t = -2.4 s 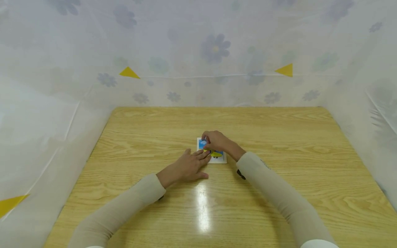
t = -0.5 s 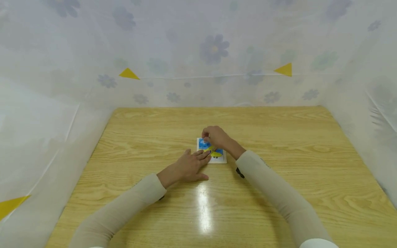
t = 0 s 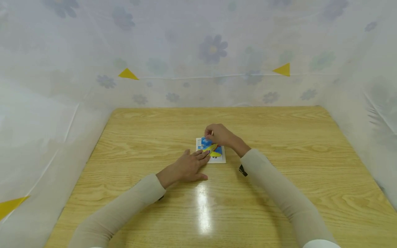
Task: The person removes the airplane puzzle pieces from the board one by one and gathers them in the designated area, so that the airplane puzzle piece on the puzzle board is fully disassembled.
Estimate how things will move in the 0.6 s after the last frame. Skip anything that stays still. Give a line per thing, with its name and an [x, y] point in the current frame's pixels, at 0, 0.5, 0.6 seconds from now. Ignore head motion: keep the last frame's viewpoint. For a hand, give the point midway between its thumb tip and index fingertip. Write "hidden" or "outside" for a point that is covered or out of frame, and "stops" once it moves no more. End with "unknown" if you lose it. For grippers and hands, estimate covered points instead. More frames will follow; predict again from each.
blue puzzle piece with white cloud: [206, 141] [217, 138] [221, 138]
right hand: [208, 138] [221, 134] [224, 134]

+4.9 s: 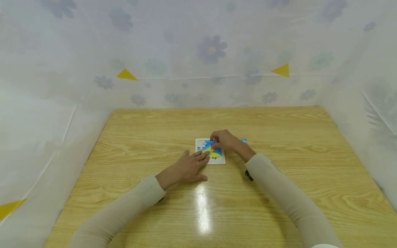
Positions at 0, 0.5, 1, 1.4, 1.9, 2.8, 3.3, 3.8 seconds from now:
blue sky puzzle piece: [210, 143] [210, 143] [210, 143] [210, 143] [209, 142] [210, 143] [217, 140] [230, 139]
right hand: [213, 144] [212, 146] [212, 146] [212, 145] [212, 145] [212, 141] [222, 137] [234, 135]

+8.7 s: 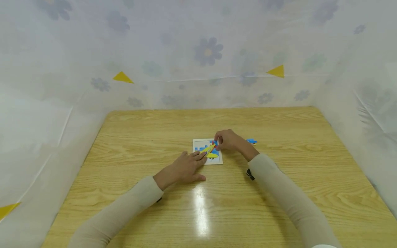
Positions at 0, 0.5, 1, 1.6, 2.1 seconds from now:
right hand: [217, 145] [218, 145] [216, 143] [219, 140] [224, 140]

